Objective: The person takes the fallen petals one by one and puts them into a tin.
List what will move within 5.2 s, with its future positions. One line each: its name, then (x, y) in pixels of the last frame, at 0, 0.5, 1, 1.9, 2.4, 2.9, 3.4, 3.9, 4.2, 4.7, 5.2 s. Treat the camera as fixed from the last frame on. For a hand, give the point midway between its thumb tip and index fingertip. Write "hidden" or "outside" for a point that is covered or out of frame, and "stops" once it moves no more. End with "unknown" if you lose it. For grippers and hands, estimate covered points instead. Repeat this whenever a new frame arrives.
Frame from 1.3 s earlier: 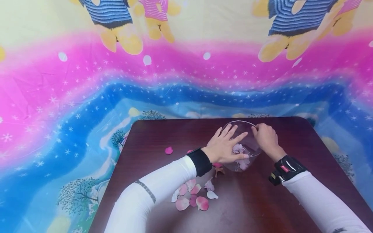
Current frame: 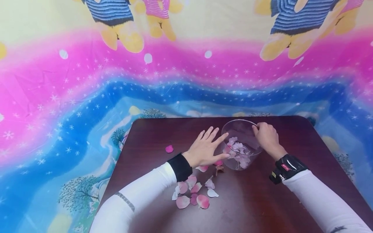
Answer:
bright magenta petal: (170, 149) (170, 149) (170, 149) (170, 149) hidden hidden hidden hidden hidden hidden (186, 144)

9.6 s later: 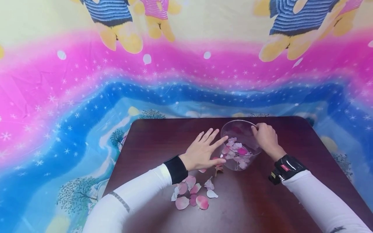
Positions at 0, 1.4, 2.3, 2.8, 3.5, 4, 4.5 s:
pale pink petal: hidden hidden (184, 170) hidden hidden hidden (187, 149)

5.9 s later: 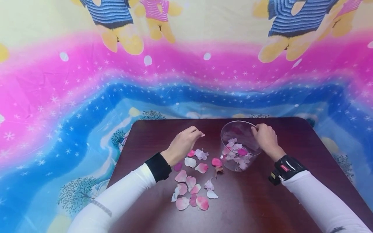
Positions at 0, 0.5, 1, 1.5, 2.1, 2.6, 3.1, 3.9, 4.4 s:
pale pink petal: (202, 135) (210, 136) (221, 138) (234, 139) hidden hidden (232, 148) stops
left hand: (203, 137) (209, 139) (218, 141) (231, 140) (245, 146) unknown

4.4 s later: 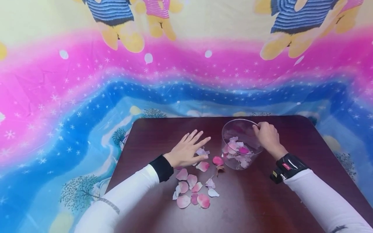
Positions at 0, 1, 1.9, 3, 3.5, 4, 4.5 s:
left hand: (209, 148) (189, 158) (181, 168) (181, 165) (188, 155) (199, 147) (210, 144)

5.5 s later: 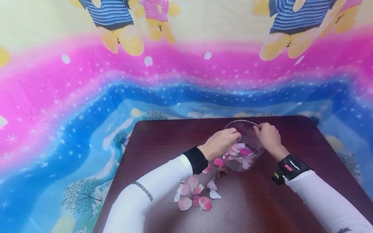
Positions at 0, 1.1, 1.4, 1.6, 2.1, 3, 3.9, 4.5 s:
left hand: (239, 142) (252, 147) (246, 147) (241, 148) (226, 148) (200, 160) (185, 180) (182, 182)

